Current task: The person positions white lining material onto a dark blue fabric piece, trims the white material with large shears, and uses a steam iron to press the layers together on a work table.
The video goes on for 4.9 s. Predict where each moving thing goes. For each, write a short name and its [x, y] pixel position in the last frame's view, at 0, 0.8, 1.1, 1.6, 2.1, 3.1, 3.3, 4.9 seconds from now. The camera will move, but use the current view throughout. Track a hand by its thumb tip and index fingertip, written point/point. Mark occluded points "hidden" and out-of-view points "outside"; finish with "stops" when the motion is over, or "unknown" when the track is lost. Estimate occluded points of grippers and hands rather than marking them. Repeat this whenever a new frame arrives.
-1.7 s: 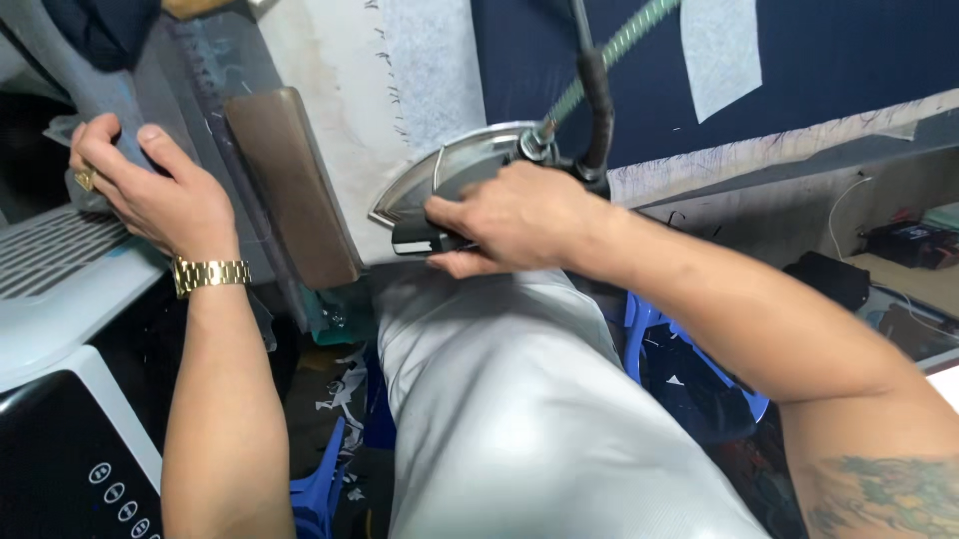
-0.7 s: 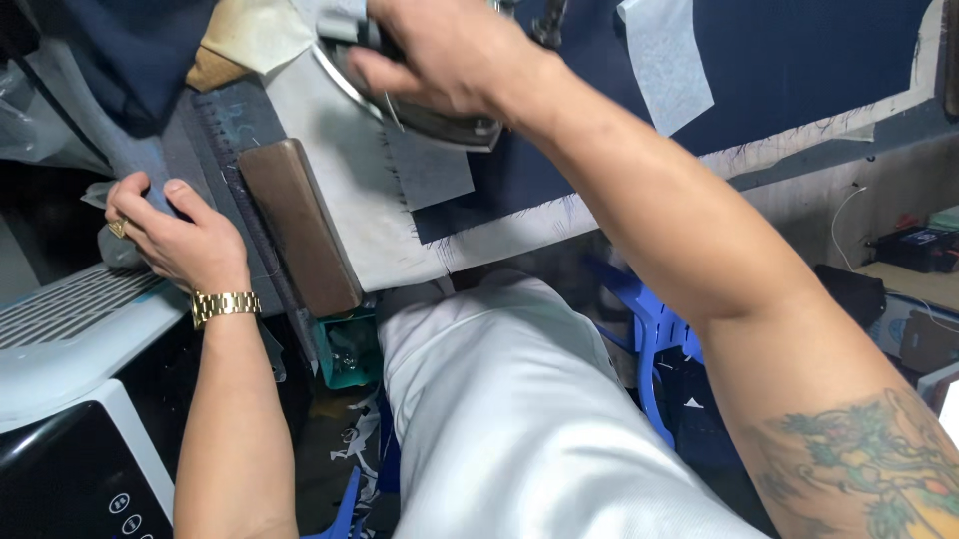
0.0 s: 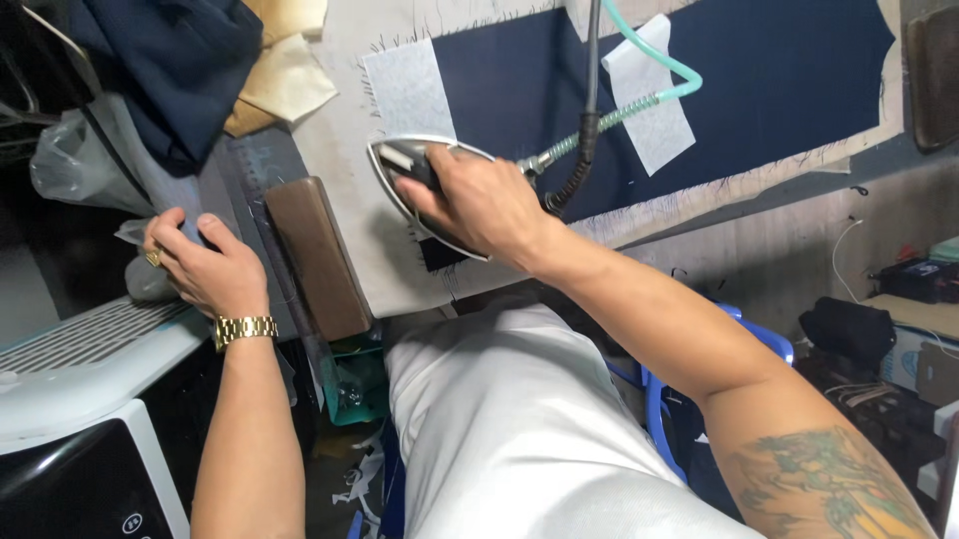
steam iron: [442, 195] [416, 144] [433, 266] [426, 162] [480, 29] [440, 71] [424, 84] [588, 32]
dark brown rectangular weight block: hidden hidden hidden outside outside outside outside [398, 103]
left hand: [204, 225]/[181, 215] [213, 222]/[183, 213] [222, 215]/[181, 206] [226, 213]/[195, 192] outside outside outside [444, 113]/[378, 66]
right hand: [402, 187]/[434, 164] [363, 107]/[401, 104] [400, 259]/[434, 240] [390, 132]/[428, 126] [379, 37]/[410, 49] [373, 38]/[413, 54] [366, 42]/[412, 54] outside

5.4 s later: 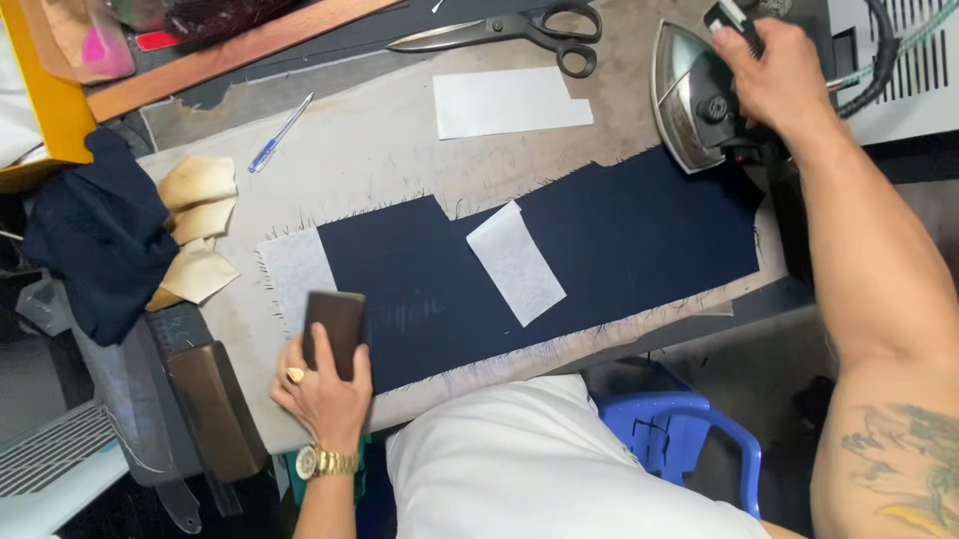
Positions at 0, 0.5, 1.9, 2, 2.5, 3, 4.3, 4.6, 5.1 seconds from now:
steam iron: [712, 97] hidden [682, 50] stops
dark brown rectangular weight block: [333, 337] [258, 327] stops
rectangular white lining strip: [517, 265] [464, 168] [307, 60] [296, 90] [329, 159] [352, 68] hidden hidden hidden
notched white lining piece: [506, 102] [506, 102] [363, 115] [380, 141] [377, 249] stops
left hand: [363, 347]/[326, 328] [406, 148]/[400, 162] [327, 155]/[335, 171] [346, 188]/[361, 200] [331, 267]/[336, 282] [334, 273]/[334, 277] [329, 251]/[329, 246] [324, 258]/[328, 261] [331, 257]/[335, 258]

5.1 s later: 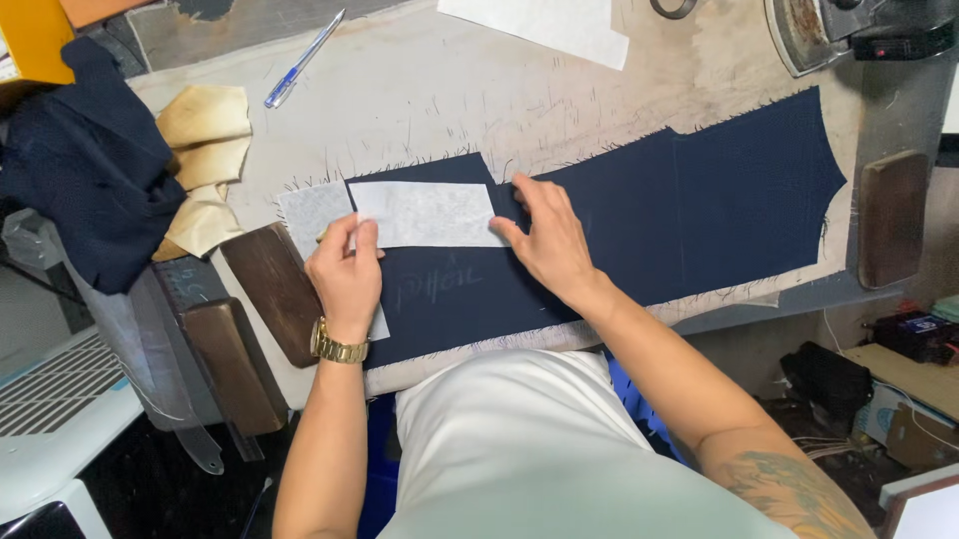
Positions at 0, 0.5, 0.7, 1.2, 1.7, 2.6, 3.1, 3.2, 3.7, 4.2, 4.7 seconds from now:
steam iron: [839, 27] [839, 27] [839, 27] [839, 27] [839, 27] [839, 27] [839, 27] outside [721, 151] [451, 244] [438, 254]
notched white lining piece: [426, 214] [427, 197] [426, 190] [425, 192] [420, 194] [428, 194] [416, 199] stops
left hand: [367, 222]/[370, 222] [363, 215]/[362, 219] [368, 210]/[362, 227] [368, 215]/[359, 231] [383, 238]/[364, 209] [386, 237]/[366, 209] [383, 238]/[369, 210] [385, 240]/[370, 212] [384, 238]/[367, 210] [384, 241]/[362, 213] [342, 296]/[298, 268]
right hand: [493, 225]/[512, 180] [504, 191]/[516, 158] [509, 199]/[518, 168] [511, 200]/[520, 174] [510, 198]/[520, 172] [522, 213]/[521, 193] outside outside [736, 26]/[741, 51] [429, 207]/[470, 180] [428, 217]/[471, 197]

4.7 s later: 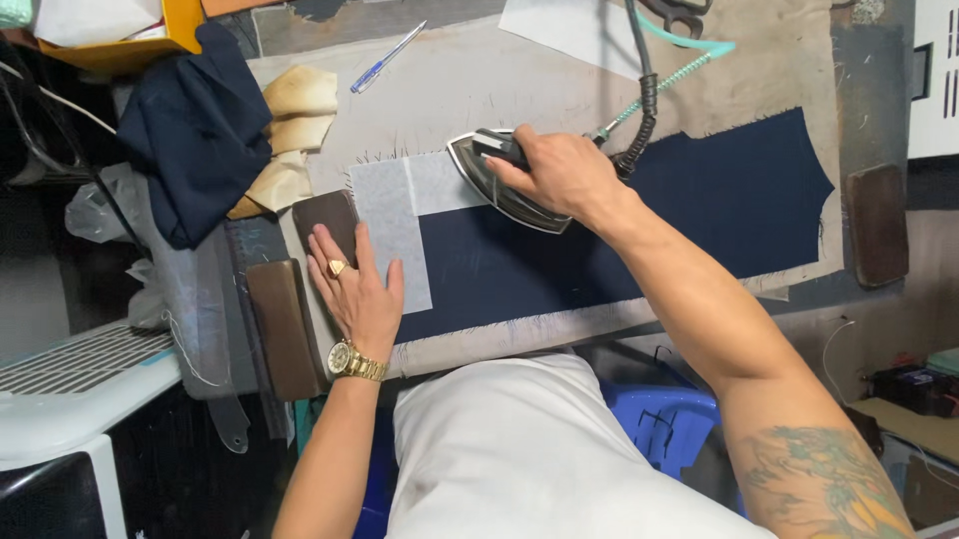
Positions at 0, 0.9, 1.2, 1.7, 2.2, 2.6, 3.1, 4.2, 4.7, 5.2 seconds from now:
steam iron: [512, 180] [431, 210] [482, 201] [412, 226] [411, 205] [413, 198] stops
dark brown rectangular weight block: [333, 255] [359, 259] [369, 294] [357, 311] [372, 300] [374, 292] stops
left hand: [395, 261]/[363, 225] [388, 289]/[367, 255] [398, 318]/[377, 289] [394, 330]/[366, 306] [398, 328]/[379, 302] [399, 328]/[381, 294] stops
right hand: [495, 167]/[527, 159] [394, 185]/[433, 179] [450, 184]/[487, 170] [364, 204]/[399, 197] [390, 137]/[425, 145] [388, 134]/[422, 148] stops

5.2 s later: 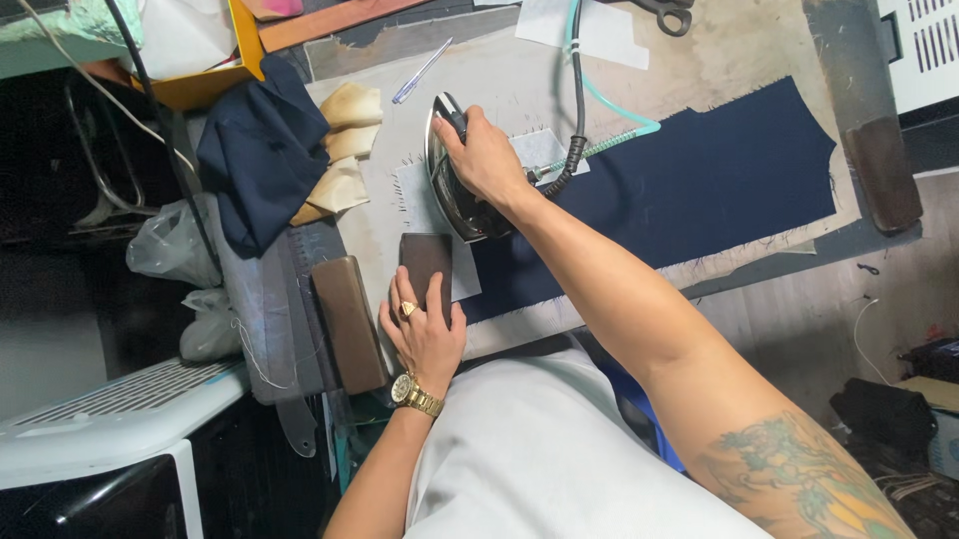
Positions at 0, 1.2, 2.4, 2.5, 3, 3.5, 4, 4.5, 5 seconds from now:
steam iron: [470, 172] [470, 172] [556, 174] [532, 180] [471, 161] [481, 157] stops
right hand: [441, 119]/[463, 137] [442, 119]/[464, 137] [522, 174]/[536, 161] [493, 183]/[507, 169] [426, 164]/[446, 137] [439, 159]/[449, 138] stops

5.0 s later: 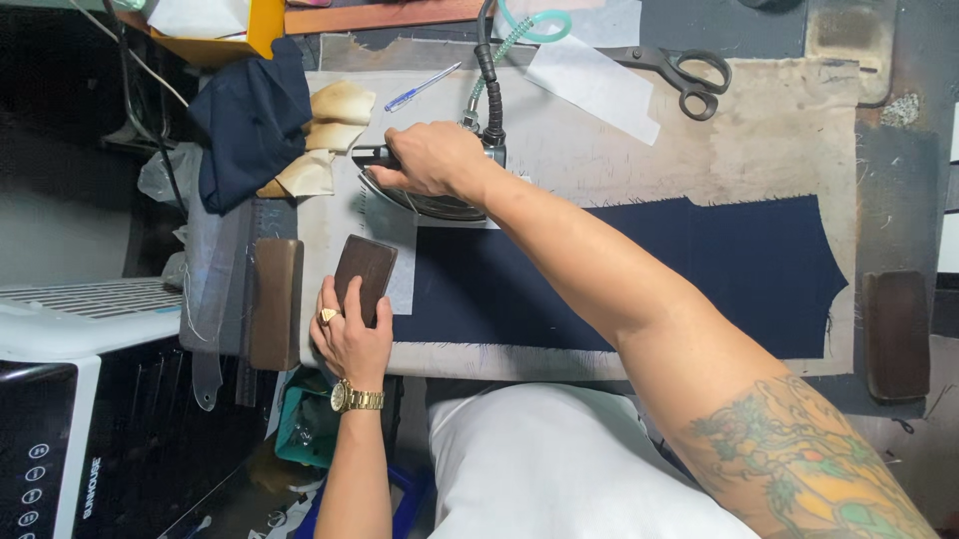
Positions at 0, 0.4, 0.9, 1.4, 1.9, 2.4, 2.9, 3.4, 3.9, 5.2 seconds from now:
steam iron: [427, 181] [427, 180] [428, 180] [428, 181] [428, 181] [428, 181] [428, 176] [429, 179] [517, 181] [444, 210]
dark brown rectangular weight block: [363, 283] [362, 284] [363, 283] [364, 284] [362, 284] [361, 285] [360, 281] [358, 277] [358, 281] [335, 302]
left hand: [381, 298]/[357, 279] [382, 299]/[358, 279] [381, 298]/[358, 279] [381, 298]/[358, 280] [381, 299]/[358, 280] [380, 300]/[358, 279] [381, 302]/[359, 276] [380, 295]/[356, 271] [383, 296]/[360, 272] [364, 314]/[324, 292]
right hand: [374, 172]/[403, 154] [374, 172]/[404, 154] [375, 171]/[404, 155] [376, 171]/[403, 154] [374, 170]/[402, 154] [376, 169]/[404, 154] [373, 165]/[404, 156] [385, 167]/[424, 157] [497, 173]/[537, 171] [404, 222]/[439, 205]

